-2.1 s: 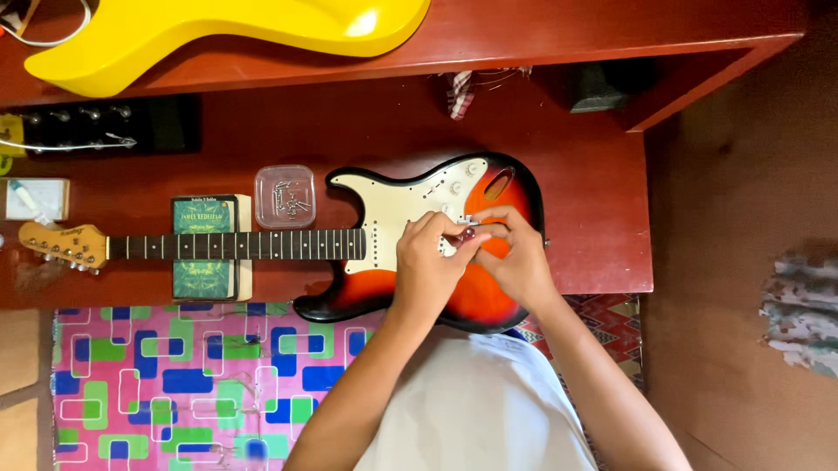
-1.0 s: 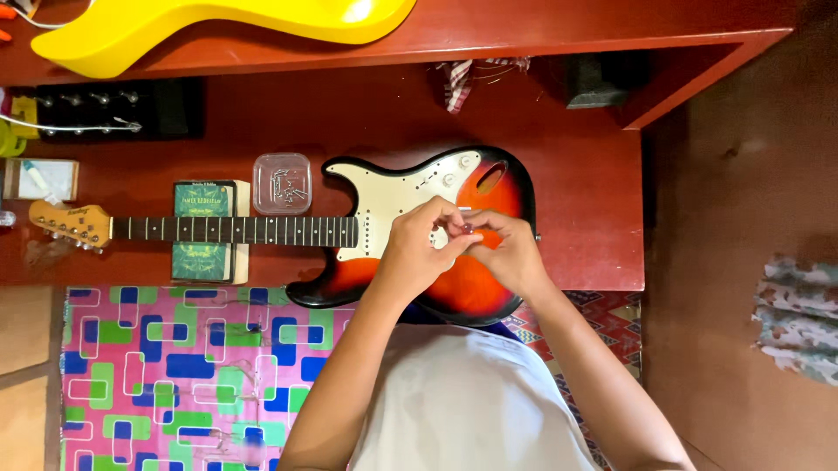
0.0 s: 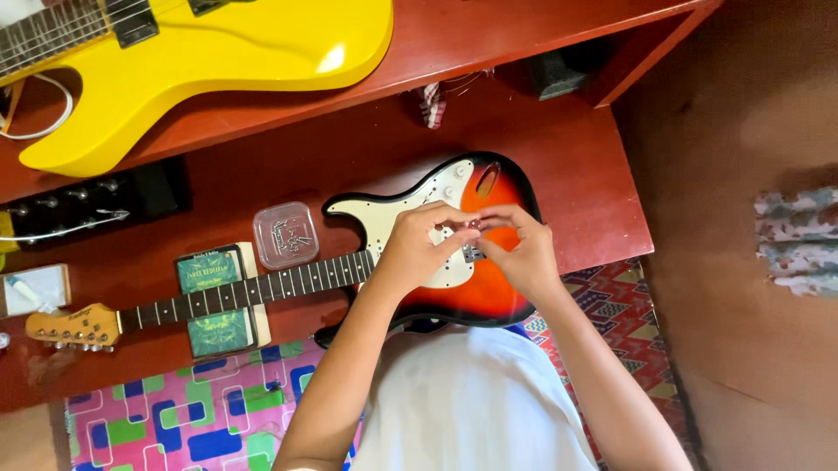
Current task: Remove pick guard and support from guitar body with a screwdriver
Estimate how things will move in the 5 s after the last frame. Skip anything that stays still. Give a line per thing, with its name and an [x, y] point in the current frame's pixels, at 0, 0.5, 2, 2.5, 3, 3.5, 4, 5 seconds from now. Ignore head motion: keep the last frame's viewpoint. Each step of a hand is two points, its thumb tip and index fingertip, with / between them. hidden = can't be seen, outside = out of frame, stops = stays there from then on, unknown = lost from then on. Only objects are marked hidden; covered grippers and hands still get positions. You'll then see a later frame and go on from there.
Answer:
left hand: [475, 234]/[478, 218] [479, 235]/[481, 222] [495, 238]/[473, 229] [495, 226]/[474, 216] [489, 219]/[466, 210] [499, 227]/[486, 200] [490, 229]/[497, 213] [485, 228]/[465, 215]

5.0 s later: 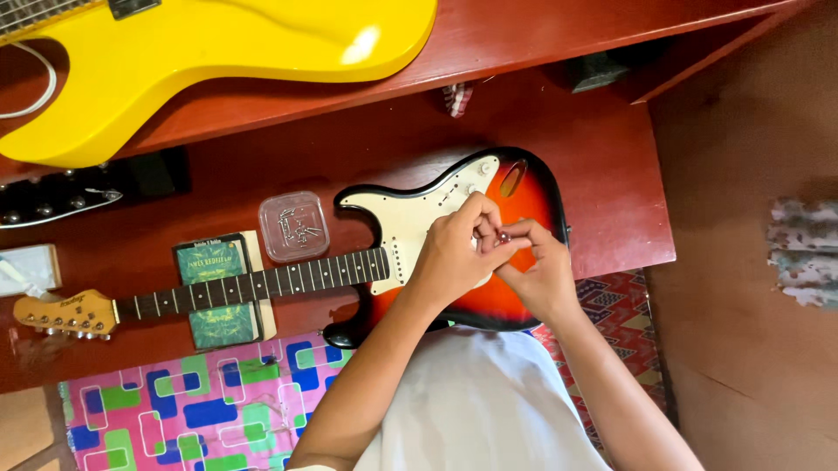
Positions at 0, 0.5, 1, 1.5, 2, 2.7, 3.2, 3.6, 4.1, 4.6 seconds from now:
red-handled screwdriver: [501, 238] [536, 248] [535, 249] [520, 239] [520, 238] [516, 233] [519, 241] [520, 240] [519, 245] [515, 245]
left hand: [518, 247]/[497, 232] [482, 266]/[485, 256] [482, 261]/[483, 256] [483, 260]/[482, 257] [484, 261]/[485, 257] [482, 262]/[484, 258] [485, 259]/[486, 254] stops
right hand: [490, 258]/[499, 233] [528, 252]/[523, 253] [527, 257]/[523, 252] [519, 248]/[507, 225] [509, 247]/[507, 227] [509, 240]/[509, 212] [524, 242]/[509, 237] [517, 244]/[510, 233] [509, 248]/[501, 236] [504, 250]/[497, 235]

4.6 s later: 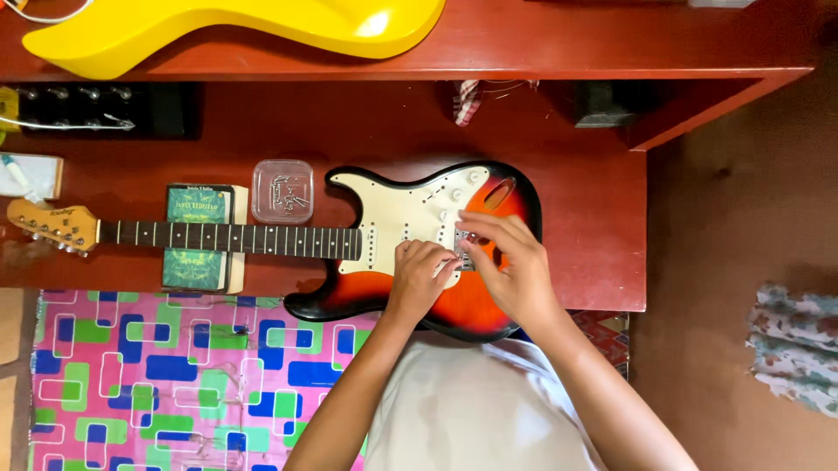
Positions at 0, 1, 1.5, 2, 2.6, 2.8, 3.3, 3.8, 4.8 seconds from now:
red-handled screwdriver: [471, 239] [484, 236] [490, 228] [498, 230] [357, 210] [349, 217] [472, 243] [495, 235] [472, 234]
small metal screw: [458, 260] [460, 255] [458, 255] [444, 257] [290, 201] [289, 197] hidden hidden hidden
left hand: [459, 263]/[455, 259] [456, 260]/[457, 256] [455, 261]/[454, 257] [441, 260]/[443, 256] [287, 203]/[288, 200] [282, 194]/[290, 195] [427, 248]/[434, 239] [451, 242]/[455, 238] [453, 221]/[461, 191]
right hand: [461, 243]/[456, 226] [475, 238]/[480, 222] [488, 229]/[491, 206] [498, 227]/[488, 222] [354, 208]/[350, 205] [346, 217]/[346, 212] [480, 236]/[476, 238] [497, 230]/[490, 234] [463, 239]/[459, 228]

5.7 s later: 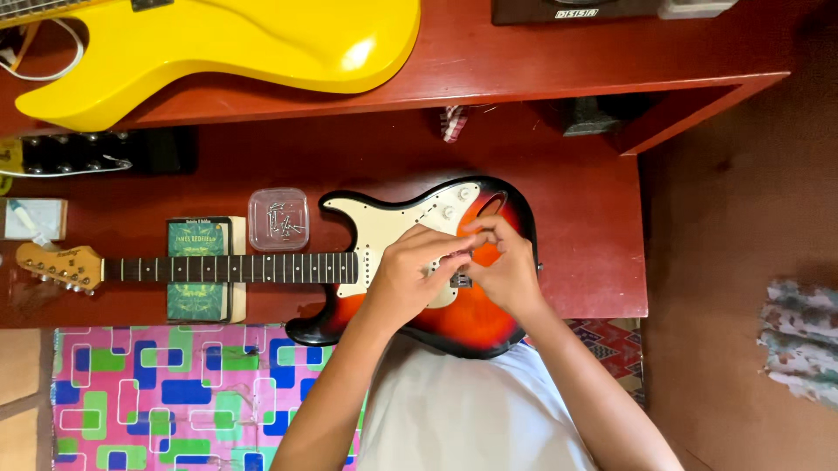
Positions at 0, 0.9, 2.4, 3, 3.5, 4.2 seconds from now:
left hand: [467, 255]/[475, 240] [484, 250]/[477, 217] [468, 251]/[479, 235] [477, 252]/[456, 245] [488, 253]/[472, 240] [477, 256]/[463, 250]

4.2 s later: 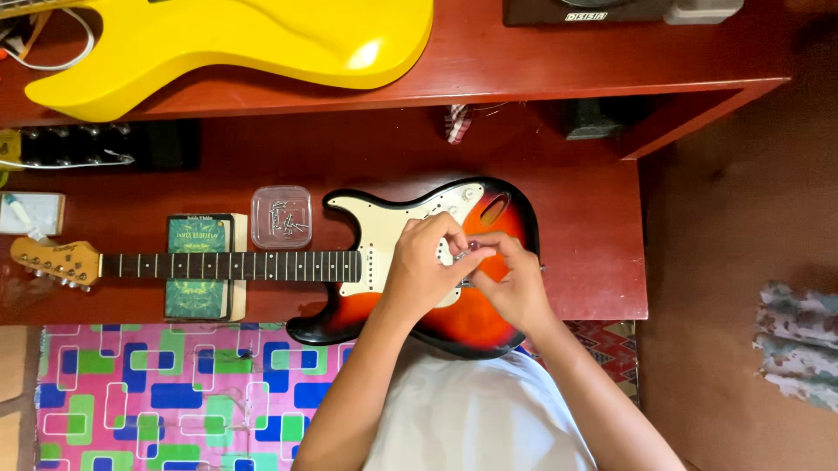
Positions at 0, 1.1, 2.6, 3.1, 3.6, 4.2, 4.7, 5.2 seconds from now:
red-handled screwdriver: [470, 247] [474, 241] [497, 251] [487, 239] [483, 245] [484, 235] [493, 247] [428, 246]
small metal screw: hidden hidden [458, 259] [459, 256] [460, 255] [459, 256] [459, 252] [372, 252]
left hand: [485, 253]/[472, 247] [477, 243]/[485, 229] [457, 264]/[456, 263] [458, 263]/[457, 261] [459, 260]/[455, 260] [460, 262]/[457, 258] [459, 256]/[458, 251] [374, 256]/[373, 251]
right hand: [470, 269]/[471, 243] [477, 253]/[479, 220] [486, 257]/[485, 237] [476, 241]/[479, 223] [474, 249]/[476, 229] [477, 237]/[497, 203] [479, 248]/[498, 237] [434, 242]/[421, 243]

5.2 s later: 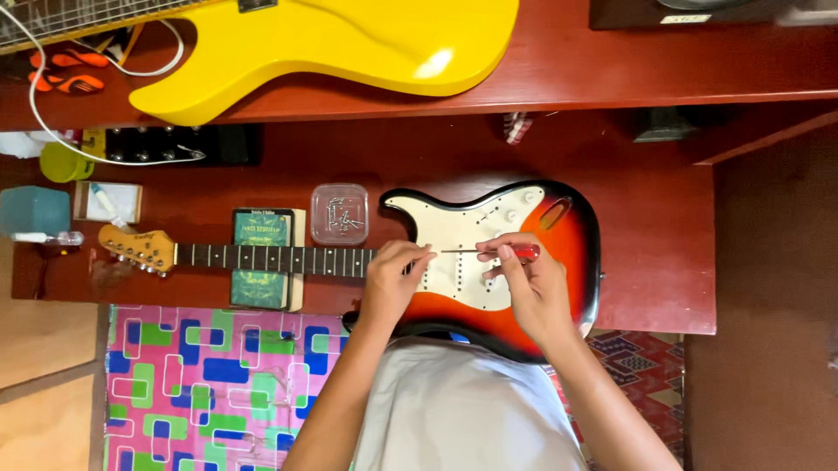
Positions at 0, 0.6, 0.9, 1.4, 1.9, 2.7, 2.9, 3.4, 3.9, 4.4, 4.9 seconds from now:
red-handled screwdriver: [498, 251] [513, 290] [548, 290] [562, 272] [550, 269] [542, 259] [537, 256] [528, 253] [528, 257] [536, 252] [537, 248]
small metal screw: [433, 253] [342, 213] hidden hidden hidden hidden hidden hidden hidden hidden hidden
left hand: [434, 256]/[434, 252] [342, 217]/[339, 208] [409, 227]/[409, 222] [508, 270]/[510, 268] [500, 257]/[513, 243] [548, 268]/[552, 255] [549, 264]/[542, 253] [539, 259]/[523, 255] [542, 264]/[544, 250] [546, 260]/[550, 245] [540, 256]/[554, 238]
right hand: [505, 248]/[490, 247] [521, 285]/[516, 277] [558, 287]/[552, 286] [573, 266]/[566, 268] [538, 274]/[533, 263] [540, 266]/[541, 257] [536, 263]/[531, 246] [531, 270]/[535, 249] [527, 274]/[529, 254] [535, 267]/[534, 251] [531, 263]/[537, 228]

